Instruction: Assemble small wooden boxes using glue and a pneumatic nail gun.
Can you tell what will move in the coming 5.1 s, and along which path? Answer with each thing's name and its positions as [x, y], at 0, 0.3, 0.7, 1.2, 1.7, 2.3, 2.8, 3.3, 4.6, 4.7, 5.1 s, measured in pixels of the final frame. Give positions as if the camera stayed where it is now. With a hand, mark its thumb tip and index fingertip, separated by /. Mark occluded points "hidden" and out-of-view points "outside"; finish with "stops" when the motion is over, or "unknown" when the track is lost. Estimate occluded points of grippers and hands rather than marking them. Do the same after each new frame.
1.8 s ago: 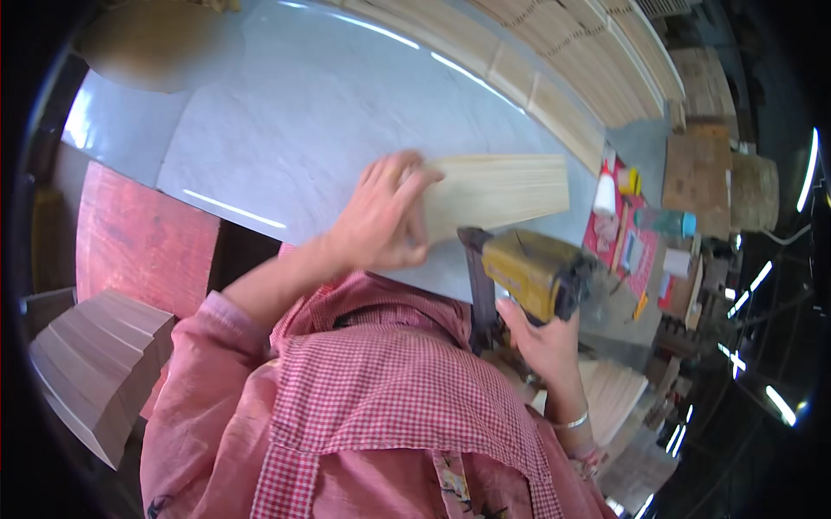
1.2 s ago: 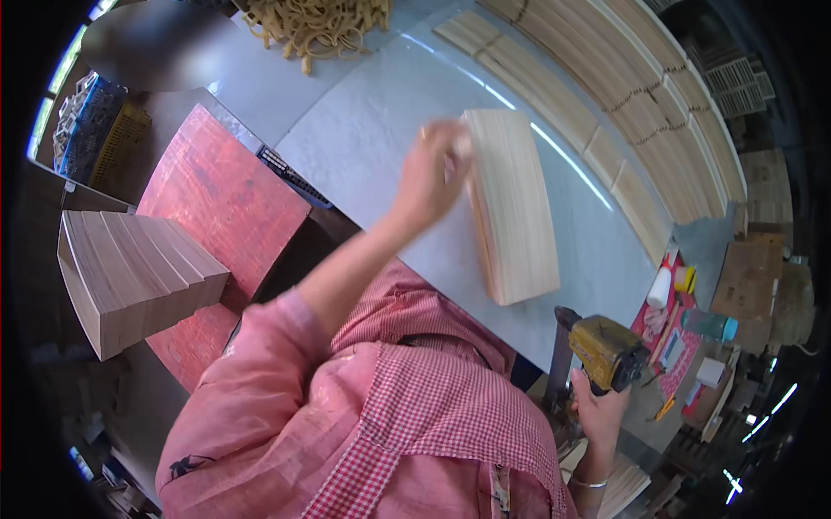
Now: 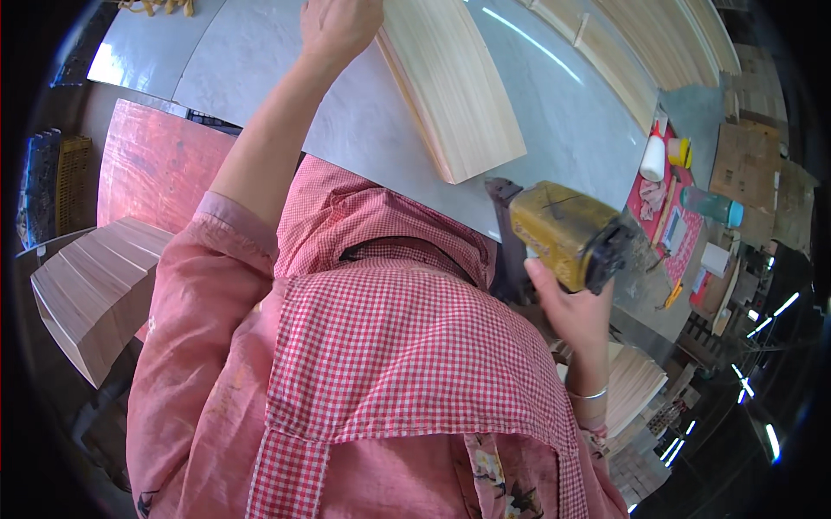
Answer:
yellow pneumatic nail gun: [558, 236] [573, 208] [574, 199] [604, 233] [625, 212] [629, 213] [607, 202] [612, 202] [525, 148] [520, 140] [512, 134]
wooden box with bottom panel: [452, 84] [458, 88] [455, 92] [453, 74] [465, 109] [481, 108] [508, 114] [511, 115] [469, 97] [465, 94] [463, 91]
left hand: [365, 4]/outside [359, 10]/[348, 6] [391, 32]/[379, 1] [469, 114]/[517, 76] [520, 145]/[526, 80] [473, 121]/[481, 60] [488, 131]/[493, 73] [458, 143]/[472, 48] [422, 156]/[411, 51] stops
right hand: [532, 262]/[549, 241] [554, 242]/[568, 218] [559, 234]/[574, 212] [585, 256]/[594, 247] [605, 233]/[609, 239] [600, 238]/[606, 236] [585, 230]/[591, 224] [582, 227]/[593, 216] [493, 195]/[515, 169] [489, 186]/[513, 161] [484, 181]/[509, 157]

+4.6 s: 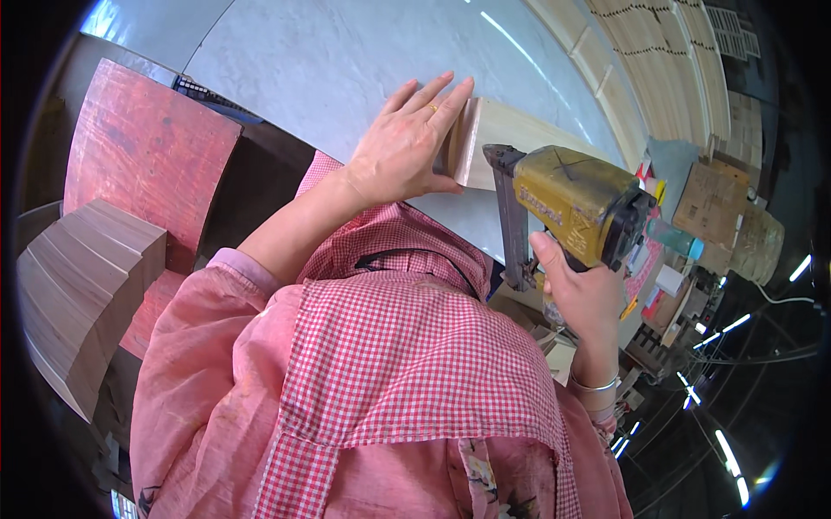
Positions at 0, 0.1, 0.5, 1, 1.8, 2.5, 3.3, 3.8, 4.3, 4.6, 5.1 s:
yellow pneumatic nail gun: [566, 208] [564, 200] [559, 195] [590, 195] [560, 189] [557, 192] [554, 194] [557, 193] [565, 186] [560, 196] [648, 273]
wooden box with bottom panel: [513, 140] [511, 137] [510, 135] [507, 138] [505, 131] [498, 128] [498, 128] [498, 128] [498, 128] [498, 128] [512, 134]
tan rubber band: [461, 140] [461, 137] [461, 138] [462, 135] [461, 141] [462, 120] [458, 135] [458, 135] [458, 135] [458, 135] [537, 142]
left hand: [451, 181]/[471, 82] [452, 179]/[470, 81] [451, 179]/[470, 82] [448, 181]/[469, 84] [451, 177]/[469, 83] [464, 136]/[463, 145] [431, 117]/[426, 119] [461, 133]/[455, 136] [413, 45]/[430, 68] [293, 66]/[290, 11] [467, 121]/[449, 78]
right hand: [535, 243]/[552, 222] [534, 236]/[552, 215] [532, 232]/[551, 212] [558, 230]/[572, 214] [537, 222]/[551, 206] [531, 222]/[546, 212] [531, 222]/[546, 209] [531, 222]/[544, 207] [537, 219]/[544, 208] [540, 234]/[553, 217] [630, 283]/[639, 273]

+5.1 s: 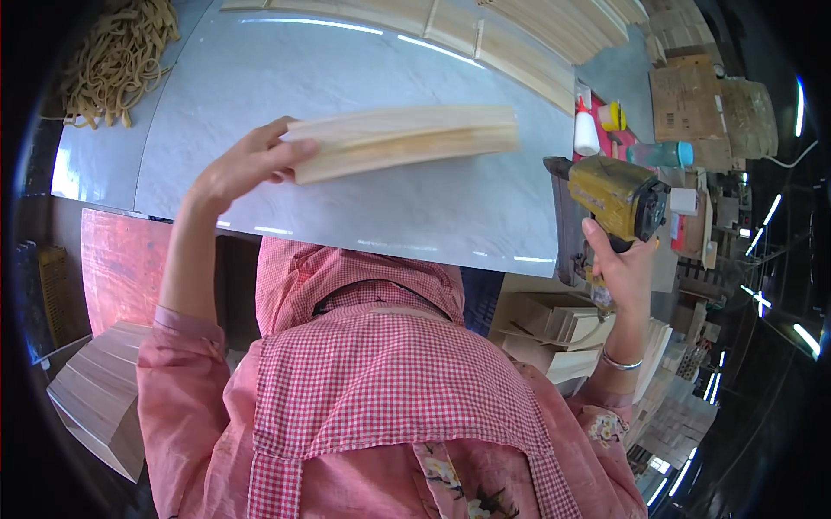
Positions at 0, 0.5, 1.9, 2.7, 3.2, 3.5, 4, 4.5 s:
yellow pneumatic nail gun: [608, 202] [581, 166] [444, 166] [447, 164] [618, 160] [570, 142] [549, 128] [538, 115]
wooden box with bottom panel: [403, 140] [399, 130] [402, 126] [403, 131] [375, 172] [368, 186] [358, 166] [361, 167]
tan rubber band: [405, 136] [402, 126] [371, 138] [370, 142] [355, 164] [357, 186] [374, 144] [379, 141]
left hand: [320, 157]/[314, 126] [330, 162]/[338, 105] [358, 182]/[337, 124] [360, 183]/[337, 125] [257, 200]/[296, 246] [246, 218]/[257, 247] [344, 198]/[345, 134] [340, 189]/[341, 128]
right hand: [590, 224]/[599, 208] [573, 189]/[579, 168] [433, 221]/[444, 182] [436, 218]/[447, 179] [585, 196]/[603, 176] [553, 175]/[567, 149] [538, 157]/[547, 132] [529, 145]/[538, 126]

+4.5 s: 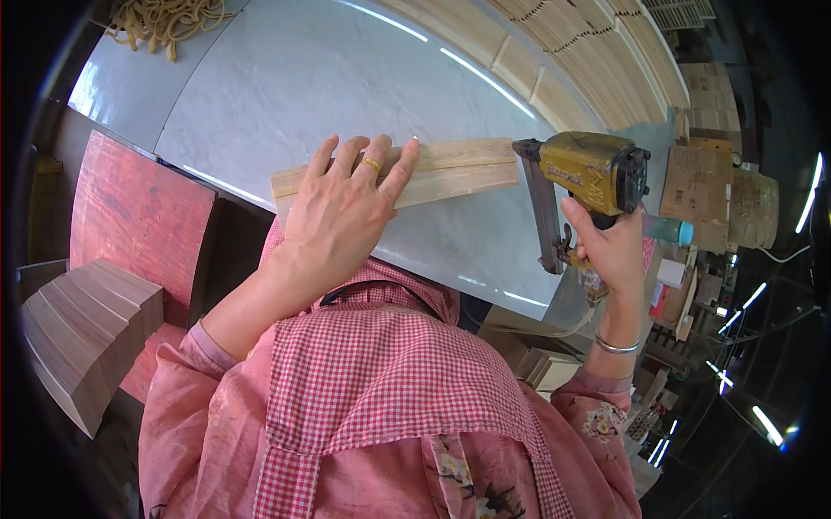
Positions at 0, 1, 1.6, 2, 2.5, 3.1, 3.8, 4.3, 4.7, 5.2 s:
yellow pneumatic nail gun: [582, 180] [520, 187] [313, 212] [333, 223] [322, 230] [326, 218] [612, 254] [597, 276] stops
wooden box with bottom panel: [403, 178] [363, 198] [363, 197] [374, 197] [388, 199] [373, 201] [400, 202] [447, 163] [440, 164] [433, 165]
tan rubber band: [441, 165] [348, 200] [334, 198] [343, 198] [360, 197] [343, 198] [325, 224] [359, 188] [389, 159] [424, 127]
left hand: [386, 197]/[407, 140] [436, 228]/[447, 197] [447, 240]/[455, 229] [448, 244]/[468, 230] [455, 243]/[474, 221] [452, 238]/[474, 213] [418, 203]/[437, 170] [437, 208]/[459, 149] [442, 206]/[450, 124] [446, 200]/[448, 135]
right hand: [567, 206]/[578, 189] [524, 216]/[547, 193] [421, 244]/[417, 176] [415, 263]/[438, 234] [403, 272]/[426, 250] [415, 259]/[434, 229] [599, 275]/[615, 261] [573, 233]/[572, 230] [512, 152]/[497, 184] [448, 121]/[454, 144]

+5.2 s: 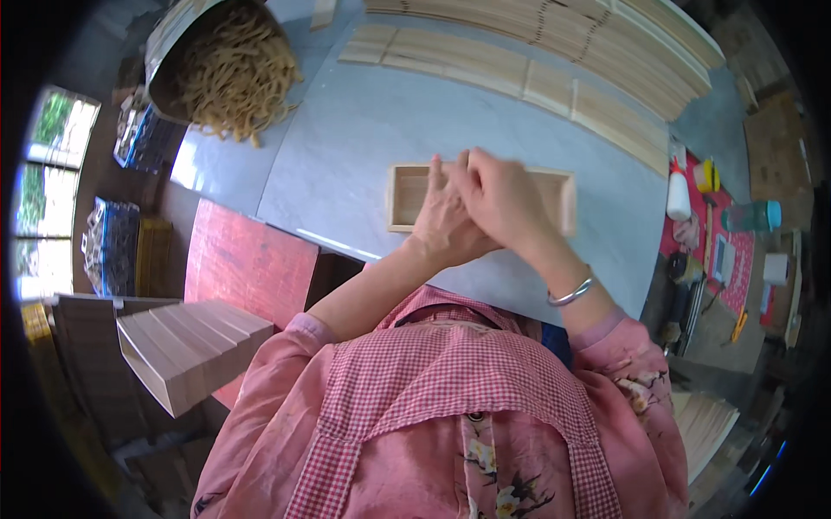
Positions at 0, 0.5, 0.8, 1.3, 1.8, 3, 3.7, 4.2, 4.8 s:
wooden box with bottom panel: [480, 200] [496, 182] [477, 143] [120, 316] [134, 353] [127, 359] stops
tan rubber band: [454, 169] [334, 185] [292, 203] [292, 203] [292, 203] [330, 192] hidden hidden hidden
pink wiping cloth: [686, 234] [686, 234] [686, 234] [686, 234] [686, 234] [686, 234] [706, 225] [429, 42] [320, 99]
left hand: [506, 231]/[496, 171] [344, 167]/[317, 169] [377, 196]/[336, 172] [131, 361]/[119, 343] [135, 378]/[136, 370] [304, 196]/[312, 179] [290, 123]/[289, 103] stops
right hand: [480, 158]/[493, 177] [531, 171]/[533, 148] [527, 162]/[549, 170] [325, 257]/[318, 235] [368, 264]/[365, 247] [358, 202]/[358, 199] [698, 221]/[704, 206] [509, 64]/[499, 28] [338, 106]/[332, 82]

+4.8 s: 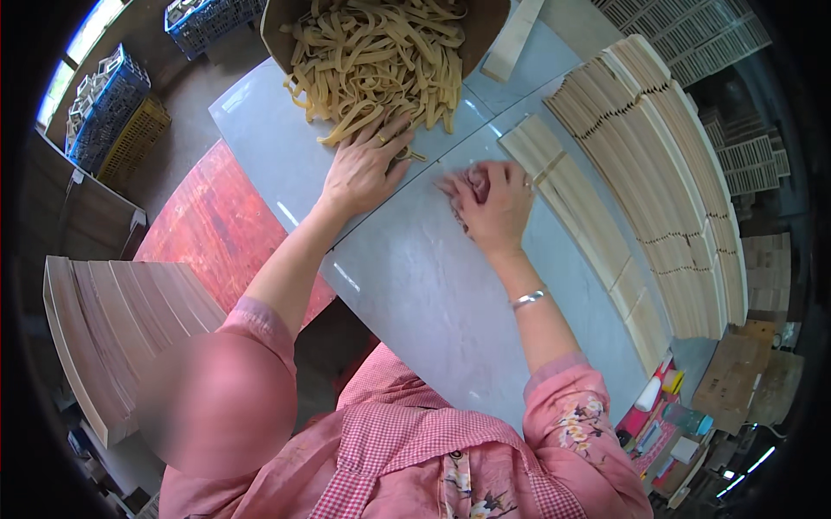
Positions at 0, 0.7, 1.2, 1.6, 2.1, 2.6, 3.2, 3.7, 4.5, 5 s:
pink wiping cloth: [470, 189] [435, 208] [414, 333] [668, 425] [639, 420] stops
grooved foldable wooden frame strip: [591, 253] [591, 253] [591, 253] [591, 253] [625, 305] [593, 299] [610, 363] [564, 389] [566, 401] [569, 381]
left hand: [402, 162]/[406, 133] [395, 149]/[405, 129] [378, 136]/[390, 113] [377, 140]/[403, 114] [509, 213]/[546, 196] [448, 131]/[457, 129] [491, 286]/[493, 265] [521, 311]/[513, 285] [478, 357]/[529, 316] [480, 353]/[526, 320]
right hand: [464, 191]/[477, 161] [430, 220]/[422, 202] [418, 340]/[415, 331] [661, 415]/[670, 410] [627, 346]/[636, 331] [633, 365]/[638, 366] [570, 413]/[574, 396] [524, 373]/[542, 372] [527, 372]/[540, 365] [493, 379]/[500, 365]

